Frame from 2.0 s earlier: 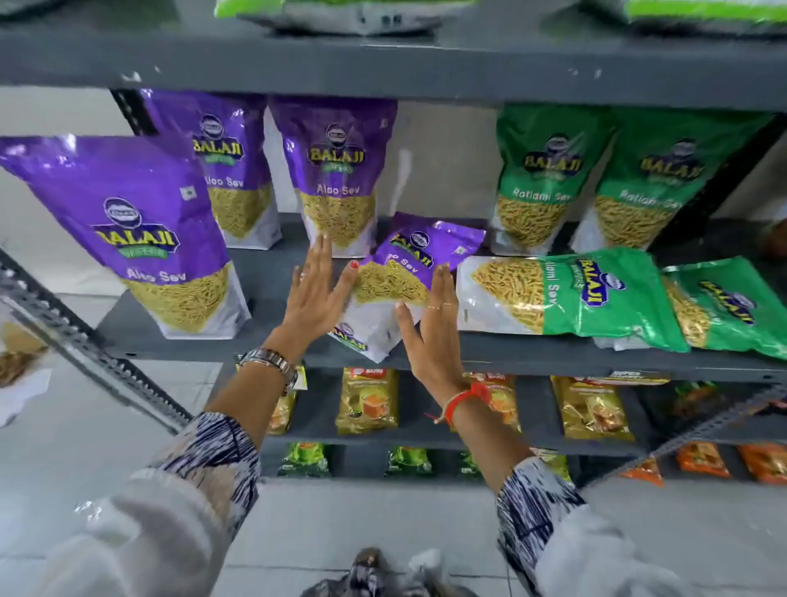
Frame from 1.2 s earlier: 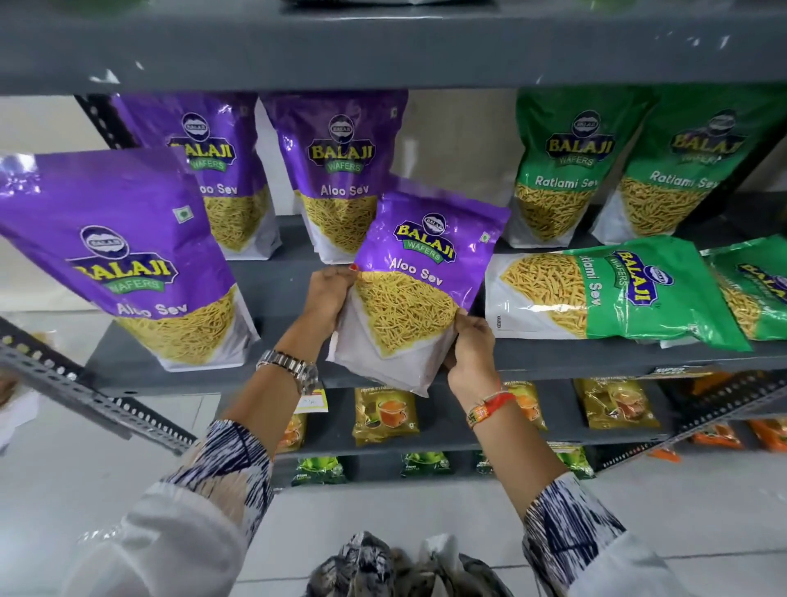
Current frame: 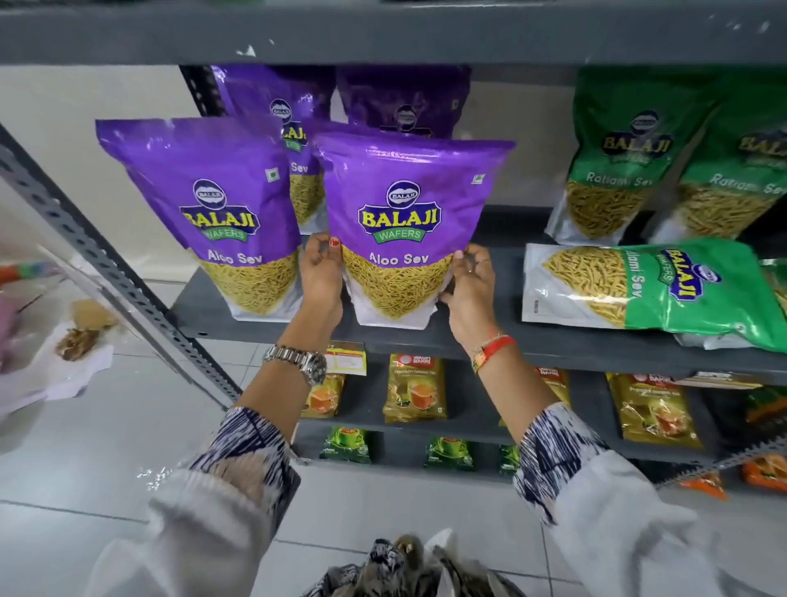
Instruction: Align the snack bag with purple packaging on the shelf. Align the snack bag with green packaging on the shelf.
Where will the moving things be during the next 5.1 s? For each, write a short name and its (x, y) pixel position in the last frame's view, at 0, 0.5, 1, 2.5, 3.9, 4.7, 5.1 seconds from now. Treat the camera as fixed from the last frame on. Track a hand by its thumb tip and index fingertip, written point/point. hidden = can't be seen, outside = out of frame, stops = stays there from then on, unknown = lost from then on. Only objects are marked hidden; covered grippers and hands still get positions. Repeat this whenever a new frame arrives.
purple Balaji Aloo Sev bag: (400, 228) (381, 221) (482, 281) stops
green Balaji Ratlami Sev bag: (652, 289) (652, 289) (652, 289) (699, 303) (616, 220) stops
green Balaji Ratlami Sev bag: (776, 289) (776, 289) (776, 289) (776, 289) (776, 289) outside outside
left hand: (335, 249)/(341, 239) (330, 237)/(321, 231) (499, 249)/(498, 216) (586, 286)/(611, 294) (567, 242)/(578, 245) (755, 264)/(736, 264) (764, 287)/(752, 294)
right hand: (456, 250)/(452, 247) (436, 245)/(434, 244) (591, 310)/(596, 327) outside (738, 260)/(750, 254) outside outside

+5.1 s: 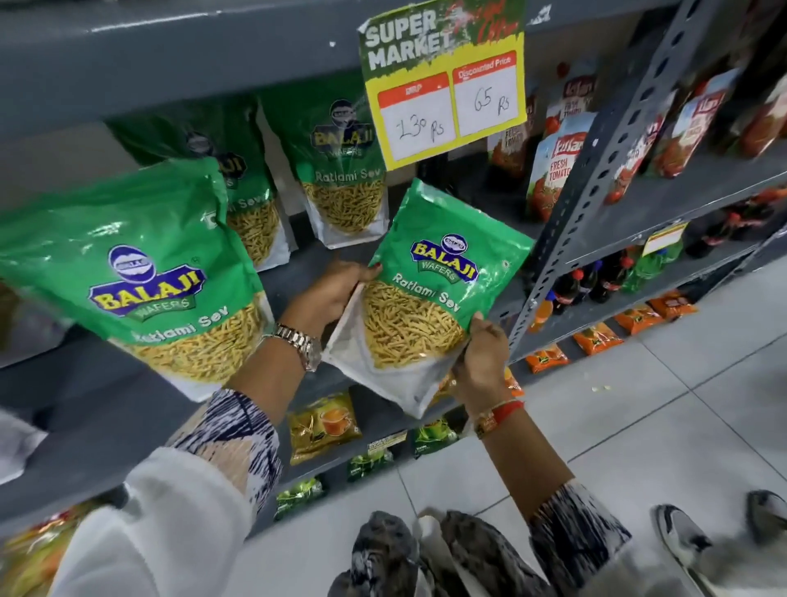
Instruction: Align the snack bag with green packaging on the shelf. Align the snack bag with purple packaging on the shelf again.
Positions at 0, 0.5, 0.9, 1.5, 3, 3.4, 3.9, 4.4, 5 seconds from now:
green Balaji Ratlami Sev bag: (154, 286) (154, 286) (154, 286) (154, 286) (154, 286) (154, 286) (165, 289) (208, 291) (212, 308)
green Balaji Ratlami Sev bag: (424, 295) (419, 311) (387, 305) (386, 228) (406, 235) (412, 233) stops
left hand: (384, 274)/(385, 280) (344, 319)/(355, 319) (317, 335)/(317, 345) (328, 259)/(333, 255) (374, 277)/(363, 271) (253, 385)/(260, 387) (115, 335)/(149, 315) (165, 341)/(183, 324) (104, 368)/(121, 348)
right hand: (475, 314)/(470, 331) (495, 317)/(488, 329) (465, 303)/(455, 310) (449, 220)/(437, 222) (455, 242)/(436, 241) (360, 346)/(362, 341) (230, 301)/(232, 299) (269, 309)/(265, 299) (266, 359)/(283, 347)

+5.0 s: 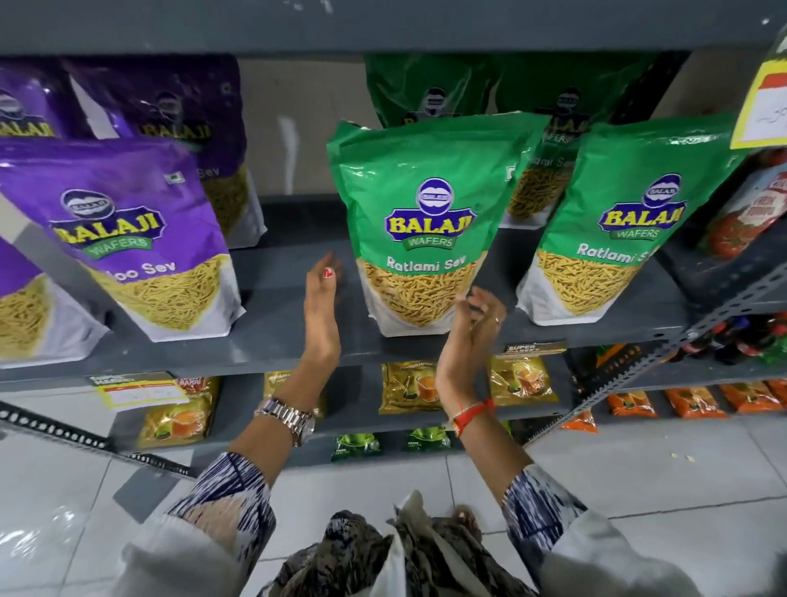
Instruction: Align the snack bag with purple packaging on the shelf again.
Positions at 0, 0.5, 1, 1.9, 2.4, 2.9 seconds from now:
purple Balaji Aloo Sev bag: (133, 240) (133, 240) (137, 244) (148, 243) stops
purple Balaji Aloo Sev bag: (34, 308) (34, 308) (34, 308) (34, 308) outside outside
left hand: (329, 267)/(334, 256) (80, 293)/(68, 289) (87, 270)/(104, 272) outside outside outside
right hand: (457, 299)/(466, 295) (213, 268)/(241, 259) (198, 258)/(198, 257) (59, 335)/(83, 318) outside/(35, 281) outside/(34, 284)

